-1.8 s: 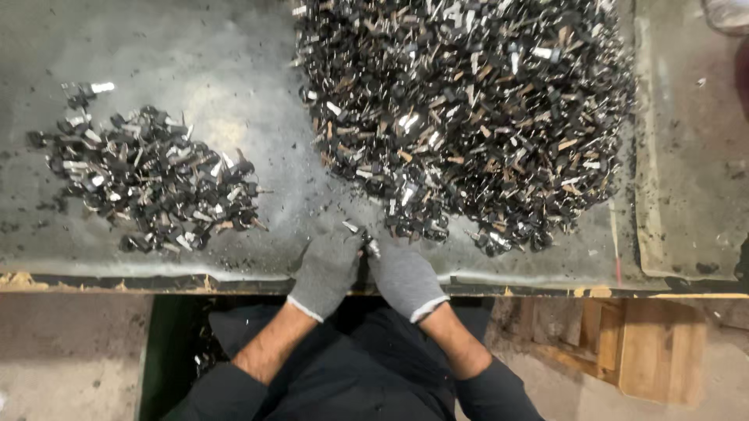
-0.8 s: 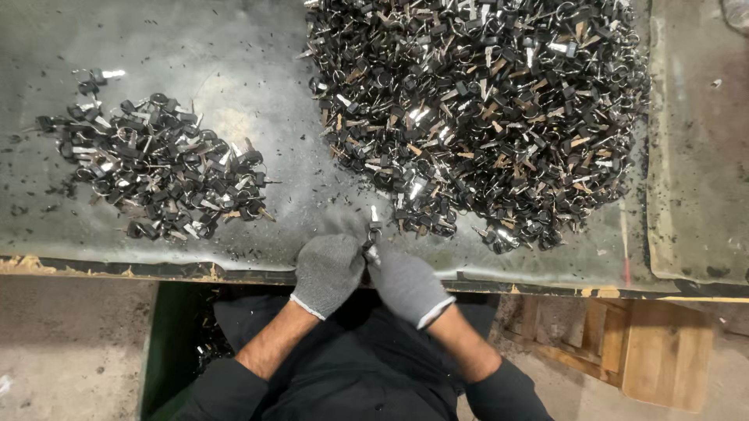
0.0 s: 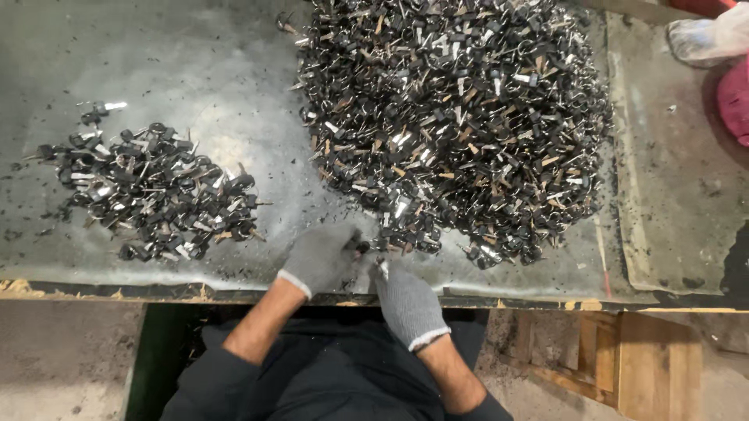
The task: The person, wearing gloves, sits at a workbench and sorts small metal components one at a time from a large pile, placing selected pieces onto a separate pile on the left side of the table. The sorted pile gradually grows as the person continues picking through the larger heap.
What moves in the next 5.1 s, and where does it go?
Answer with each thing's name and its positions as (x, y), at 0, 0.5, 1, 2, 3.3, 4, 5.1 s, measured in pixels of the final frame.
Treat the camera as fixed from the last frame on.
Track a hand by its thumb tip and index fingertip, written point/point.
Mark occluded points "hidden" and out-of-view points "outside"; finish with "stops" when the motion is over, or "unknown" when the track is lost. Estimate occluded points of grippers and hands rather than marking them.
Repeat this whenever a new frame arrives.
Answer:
black-headed keys on a ring: (358, 246) (359, 248) (362, 257) (367, 250) (366, 262) (269, 208) (269, 208)
black-headed keys on a ring: hidden hidden hidden hidden hidden (398, 235) (366, 251)
left hand: (364, 260)/(350, 247) (350, 265)/(350, 254) (348, 265)/(352, 251) (347, 265)/(357, 250) (353, 274)/(354, 269) (397, 247)/(398, 231) (356, 270)/(349, 261)
right hand: (374, 273)/(391, 277) (367, 277)/(367, 260) (373, 285)/(375, 281) (373, 271)/(382, 262) (380, 282)/(388, 274) (376, 290)/(384, 288) (390, 267)/(388, 257)

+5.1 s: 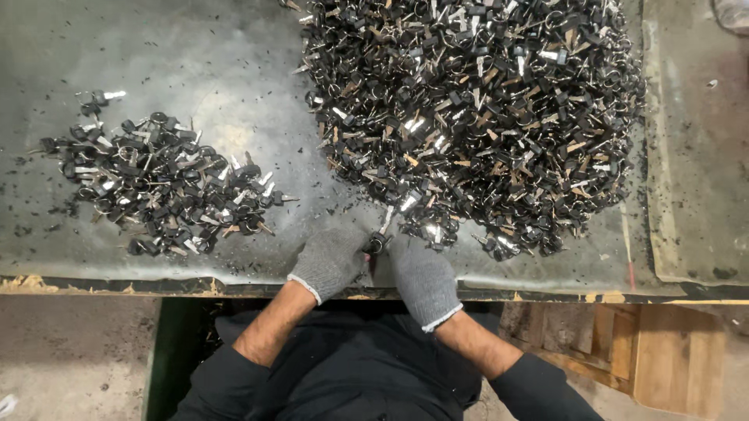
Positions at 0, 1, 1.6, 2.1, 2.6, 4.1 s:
left hand: (367, 259)/(360, 249) (361, 263)/(362, 248) (363, 258)/(362, 251) (363, 255)/(366, 245) (363, 253)/(367, 244) (365, 273)/(346, 277)
right hand: (402, 257)/(400, 247) (379, 269)/(379, 254) (387, 270)/(391, 229) (382, 270)/(397, 240) (380, 263)/(391, 256) (378, 269)/(388, 240)

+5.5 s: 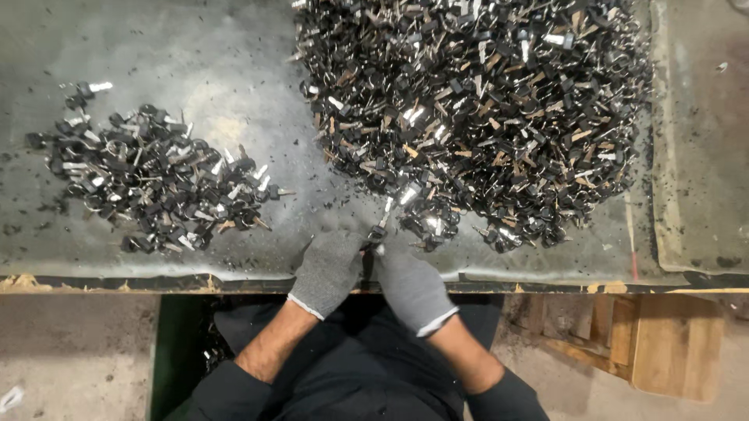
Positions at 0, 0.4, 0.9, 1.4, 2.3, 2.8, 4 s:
black-headed keys on a ring: (376, 234) (369, 230) (372, 250) (335, 239) (260, 216) stops
black-headed keys on a ring: (408, 196) (408, 196) (408, 196) (408, 196) (386, 232) stops
left hand: (358, 256)/(358, 246) (353, 257)/(366, 239) (360, 256)/(356, 252) (347, 230)/(340, 224) (368, 248)/(368, 235) (366, 250)/(365, 240) (368, 252)/(371, 243)
right hand: (383, 260)/(390, 257) (388, 267)/(389, 240) (391, 273)/(399, 261) (380, 273)/(388, 264) (381, 258)/(393, 248) (383, 261)/(394, 257) (392, 257)/(399, 250)

